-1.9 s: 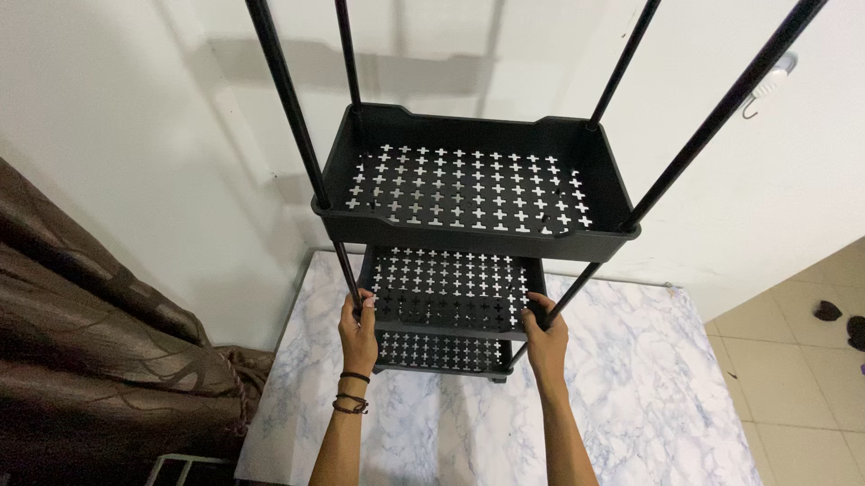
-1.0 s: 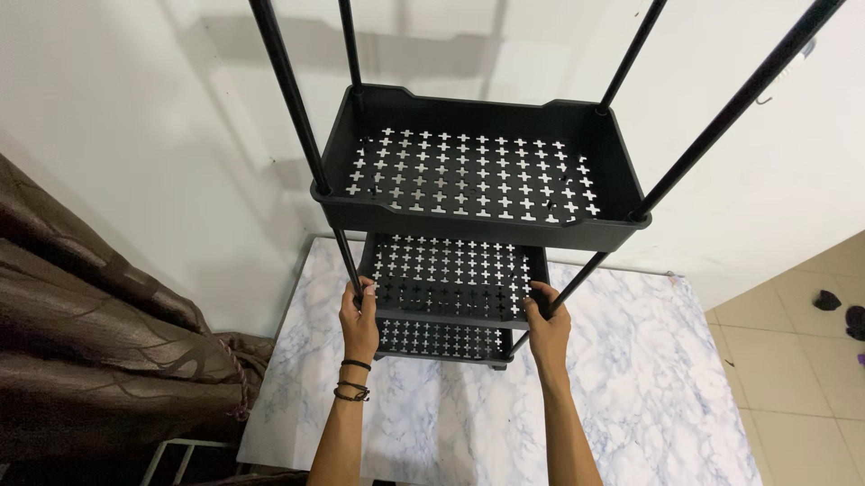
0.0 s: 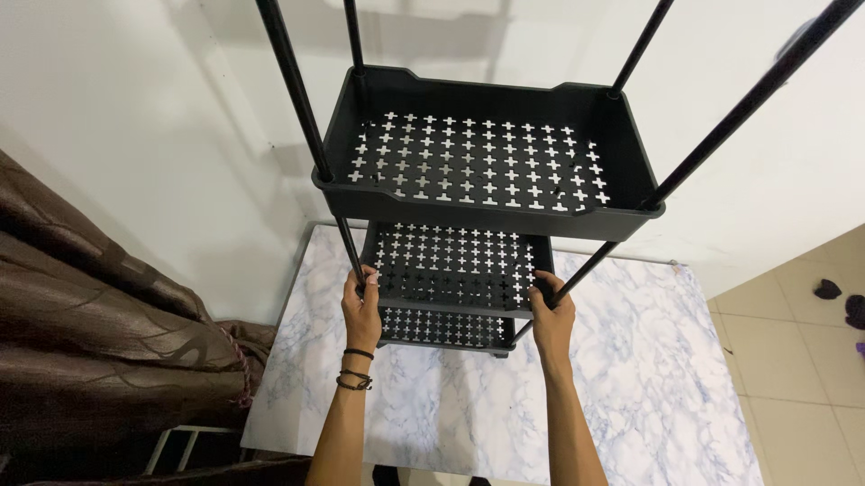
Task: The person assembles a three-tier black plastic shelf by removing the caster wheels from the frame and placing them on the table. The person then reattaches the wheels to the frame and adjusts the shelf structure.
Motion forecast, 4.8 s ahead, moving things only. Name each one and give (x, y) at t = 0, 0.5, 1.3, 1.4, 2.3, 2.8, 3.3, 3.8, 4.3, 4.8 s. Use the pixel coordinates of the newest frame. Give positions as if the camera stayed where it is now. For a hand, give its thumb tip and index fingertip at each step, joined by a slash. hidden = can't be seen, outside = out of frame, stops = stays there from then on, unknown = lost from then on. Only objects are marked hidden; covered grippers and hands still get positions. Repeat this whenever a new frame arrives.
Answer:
black tiered plastic shelf cart: (470, 209) (473, 209) (474, 191) (474, 191) (469, 187) (482, 175) (501, 180) (524, 178) (551, 194) (574, 228)
black caster wheel: (500, 355) (500, 355) (482, 337) (483, 337) (487, 344) (475, 354) (449, 367) (433, 374) (419, 382) (401, 382)
black caster wheel: hidden hidden hidden hidden hidden hidden (321, 315) (314, 298) (314, 284) (321, 262)
left hand: (373, 276)/(376, 274) (378, 278)/(373, 267) (376, 273)/(356, 239) (377, 272)/(358, 240) (368, 266)/(365, 245) (370, 251)/(361, 225) (380, 223)/(365, 199) (406, 191)/(392, 175) (424, 193)/(414, 178) (458, 196)/(449, 178)
right hand: (534, 289)/(536, 275) (529, 285)/(548, 268) (520, 279)/(540, 258) (521, 277)/(539, 257) (517, 283)/(532, 258) (521, 283)/(533, 261) (524, 286)/(522, 280) (534, 286)/(528, 288) (534, 305)/(527, 307) (536, 330)/(520, 333)

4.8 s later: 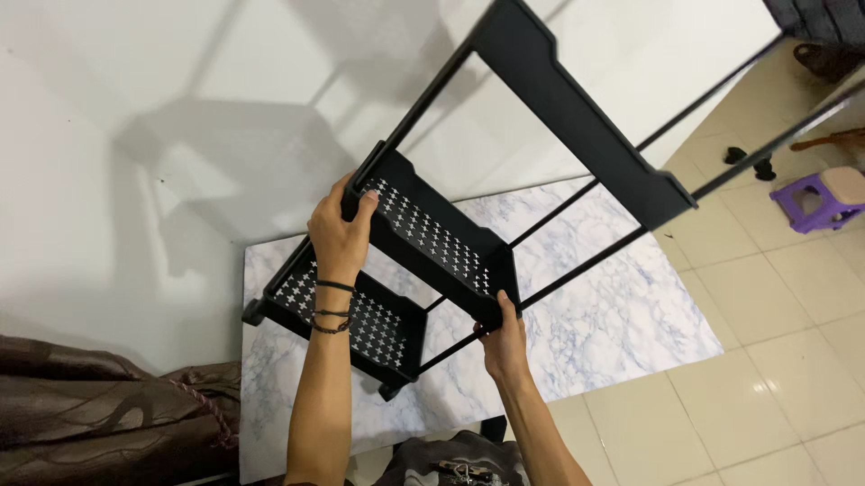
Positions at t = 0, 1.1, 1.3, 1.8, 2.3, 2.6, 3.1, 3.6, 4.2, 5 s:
black tiered plastic shelf cart: (507, 182) (581, 236) (578, 245) (570, 253) (558, 257) (555, 263) (554, 279) (543, 292) (561, 269) (612, 269)
black caster wheel: (388, 392) (399, 360) (396, 365) (381, 367) (369, 381) (367, 388) (358, 404) (345, 426) (364, 389) hidden
black caster wheel: (253, 312) (333, 236) (340, 240) (340, 237) (333, 246) (332, 251) (329, 260) (319, 277) (341, 248) (393, 245)
left hand: (372, 193)/(357, 174) (495, 187)/(482, 181) (496, 199)/(486, 197) (497, 202)/(486, 200) (491, 210)/(480, 212) (491, 213)/(479, 217) (489, 226)/(476, 231) (479, 240)/(468, 244) (485, 235)/(474, 212) (505, 373)/(496, 350)
right hand: (502, 294)/(489, 300) (537, 315)/(514, 318) (535, 320)/(510, 326) (532, 324)/(511, 329) (530, 325)/(512, 331) (532, 330)/(512, 335) (530, 345)/(509, 349) (521, 359)/(499, 364) (541, 337)/(511, 345) (599, 344)/(607, 364)

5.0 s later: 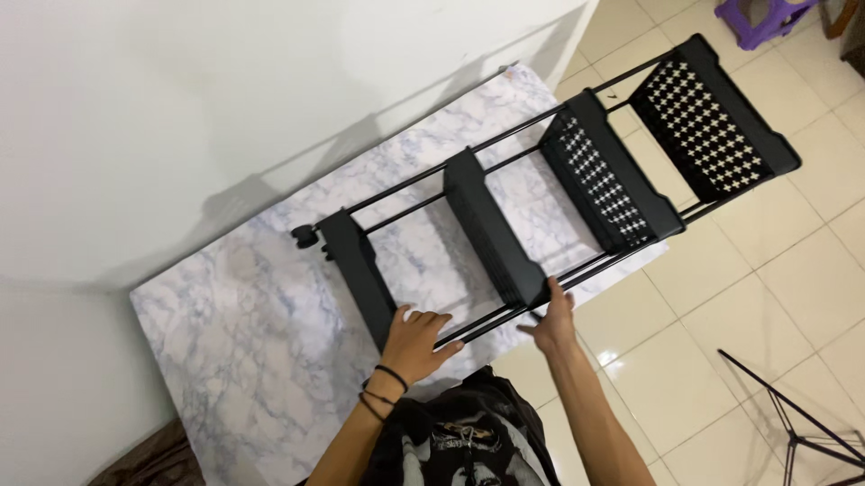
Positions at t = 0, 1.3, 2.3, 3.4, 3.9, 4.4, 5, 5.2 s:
black tiered plastic shelf cart: (554, 198) (509, 192) (502, 190) (470, 202) stops
black caster wheel: (304, 236) (279, 234) (269, 234) stops
left hand: (460, 344)/(448, 318) (429, 336)/(423, 333) (378, 337)/(373, 316) (345, 355)/(353, 362) (349, 355)/(360, 362) stops
right hand: (552, 279)/(563, 291) (528, 252)/(510, 267) (521, 253)/(522, 256) (360, 336)/(390, 332) stops

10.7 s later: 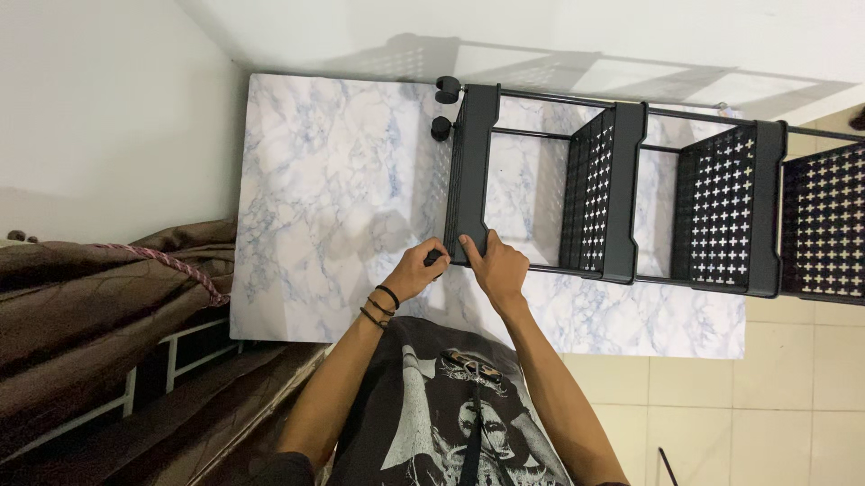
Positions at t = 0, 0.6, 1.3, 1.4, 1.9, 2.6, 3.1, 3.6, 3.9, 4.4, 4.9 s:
black caster wheel: (432, 257) (432, 259) (432, 257) (433, 257) (432, 258) (433, 259) (433, 257) (435, 257) (433, 262) (435, 260) (388, 259)
left hand: (448, 260)/(444, 263) (448, 260)/(444, 265) (447, 259)/(445, 263) (447, 259)/(444, 263) (447, 260)/(445, 263) (448, 260)/(447, 263) (450, 258)/(448, 262) (450, 259)/(447, 263) (450, 260)/(449, 265) (451, 260)/(449, 262) (393, 245)/(394, 251)

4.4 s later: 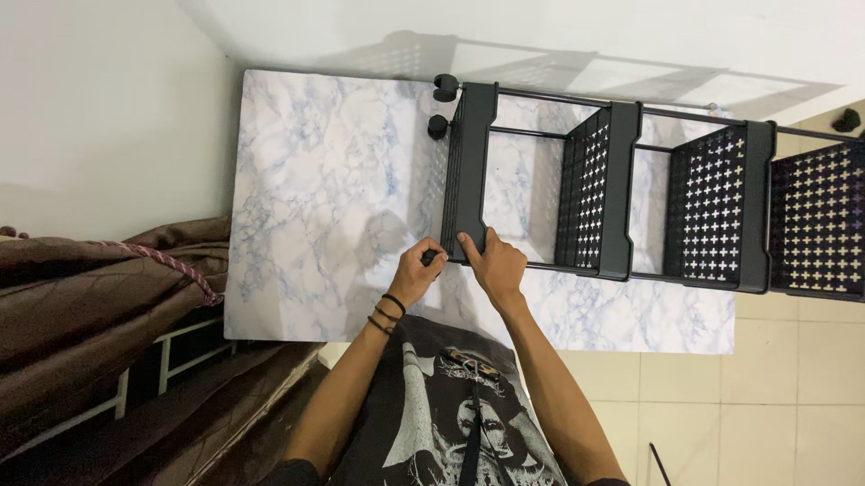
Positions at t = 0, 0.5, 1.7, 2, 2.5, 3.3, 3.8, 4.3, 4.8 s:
black caster wheel: (428, 257) (382, 256) (324, 155) (307, 100) (295, 77) (299, 83) stops
black caster wheel: (445, 88) (445, 88) (445, 88) (445, 88) (445, 88) (445, 88) (445, 88) (466, 74) (466, 74)
left hand: (445, 256)/(443, 259) (386, 242)/(387, 247) (333, 157)/(317, 146) (314, 100)/(296, 89) (299, 75)/(291, 72) (297, 88)/(280, 79) (407, 131)/(403, 117) (471, 98)/(471, 69) (467, 92)/(468, 79)
right hand: (462, 237)/(486, 251) (464, 239)/(490, 252) (372, 196)/(396, 164) (344, 178)/(364, 150) (342, 178)/(360, 153) (353, 170)/(371, 152) (443, 138)/(450, 124) (473, 97)/(487, 73) (470, 101)/(488, 70)

